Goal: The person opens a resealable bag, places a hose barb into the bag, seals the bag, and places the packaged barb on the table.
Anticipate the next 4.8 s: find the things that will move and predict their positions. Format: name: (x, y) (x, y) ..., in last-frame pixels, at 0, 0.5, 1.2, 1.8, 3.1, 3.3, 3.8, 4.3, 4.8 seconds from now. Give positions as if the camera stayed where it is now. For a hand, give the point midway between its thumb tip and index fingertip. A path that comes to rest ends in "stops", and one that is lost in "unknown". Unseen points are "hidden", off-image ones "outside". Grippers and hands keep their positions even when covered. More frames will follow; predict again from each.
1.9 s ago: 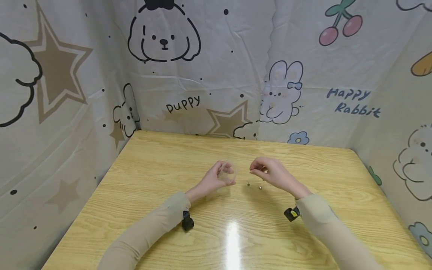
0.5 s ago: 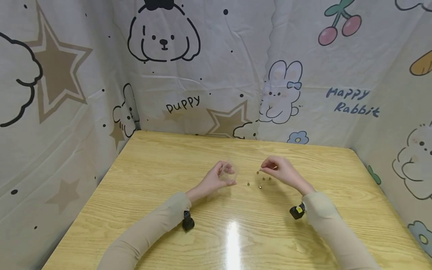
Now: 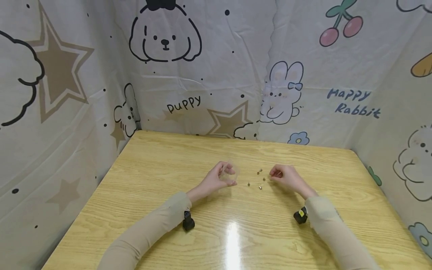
small metal hose barb: (270, 179) (270, 179) (266, 175) (241, 165) hidden hidden hidden hidden hidden
small metal hose barb: (261, 170) (261, 170) (261, 170) (261, 170) (261, 170) (261, 170) (261, 170) (259, 166) (243, 165)
right hand: (269, 176) (268, 177) (265, 173) (241, 165) (260, 165) (260, 167) (259, 168) (257, 165) (242, 164)

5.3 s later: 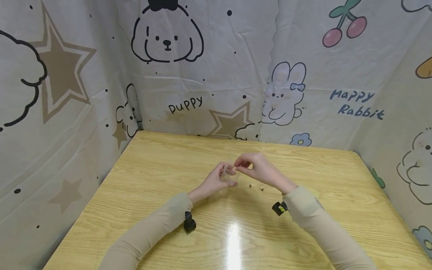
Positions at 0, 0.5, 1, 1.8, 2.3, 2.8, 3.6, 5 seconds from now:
small metal hose barb: (266, 181) (266, 181) (266, 181) (265, 181) (257, 172) (241, 166) hidden hidden
right hand: (235, 167) (253, 166) (265, 176) (264, 179) (256, 170) (241, 165) (245, 163) (258, 172)

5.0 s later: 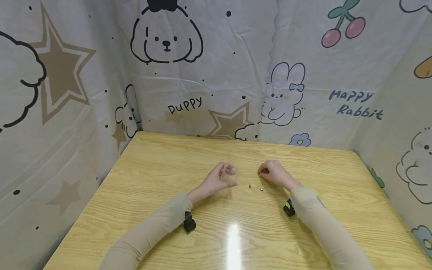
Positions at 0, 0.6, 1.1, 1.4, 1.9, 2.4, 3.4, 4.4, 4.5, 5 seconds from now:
small metal hose barb: (259, 174) (250, 167) (235, 167) (233, 168) hidden hidden hidden hidden hidden hidden
small metal hose barb: (261, 189) (261, 189) (261, 189) (261, 189) (261, 189) (261, 189) (261, 188) (257, 181) (254, 177) (236, 169)
right hand: (257, 173) (250, 166) (235, 165) (234, 166) (247, 171) (260, 182) (260, 187) (255, 180) (253, 176) (236, 167)

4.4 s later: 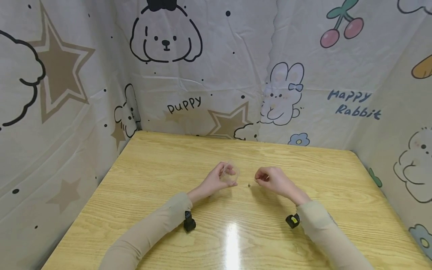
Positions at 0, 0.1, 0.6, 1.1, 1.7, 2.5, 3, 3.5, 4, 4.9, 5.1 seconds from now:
small metal hose barb: (256, 180) (253, 176) (235, 168) hidden hidden hidden hidden hidden hidden hidden hidden
small metal hose barb: (249, 185) (249, 185) (249, 185) (249, 185) (249, 185) (249, 185) (249, 177) (241, 166) (231, 166) hidden hidden
right hand: (254, 179) (252, 175) (235, 166) (241, 164) (249, 179) (249, 183) (249, 176) (241, 166) (232, 164) (237, 167) (236, 168)

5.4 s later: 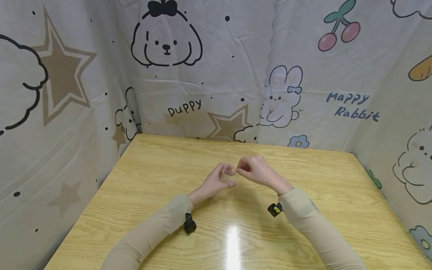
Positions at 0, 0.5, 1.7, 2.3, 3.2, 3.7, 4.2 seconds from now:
clear resealable bag: (224, 181) (228, 183) (237, 183) (236, 181) stops
left hand: (234, 175) (234, 175) (232, 165) stops
right hand: (236, 170) (238, 167) (239, 162) (241, 167) (252, 166) stops

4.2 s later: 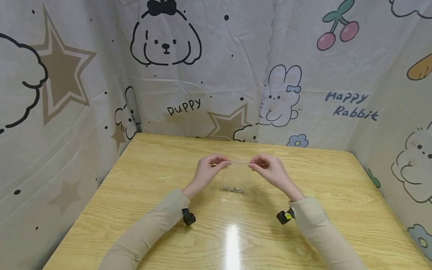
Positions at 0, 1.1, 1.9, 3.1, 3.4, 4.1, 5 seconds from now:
left hand: (229, 161) (234, 163) (236, 164) (227, 162) (226, 162) (227, 160) (214, 161)
right hand: (248, 164) (242, 164) (238, 165) (248, 164) (249, 164) (244, 177) (242, 195)

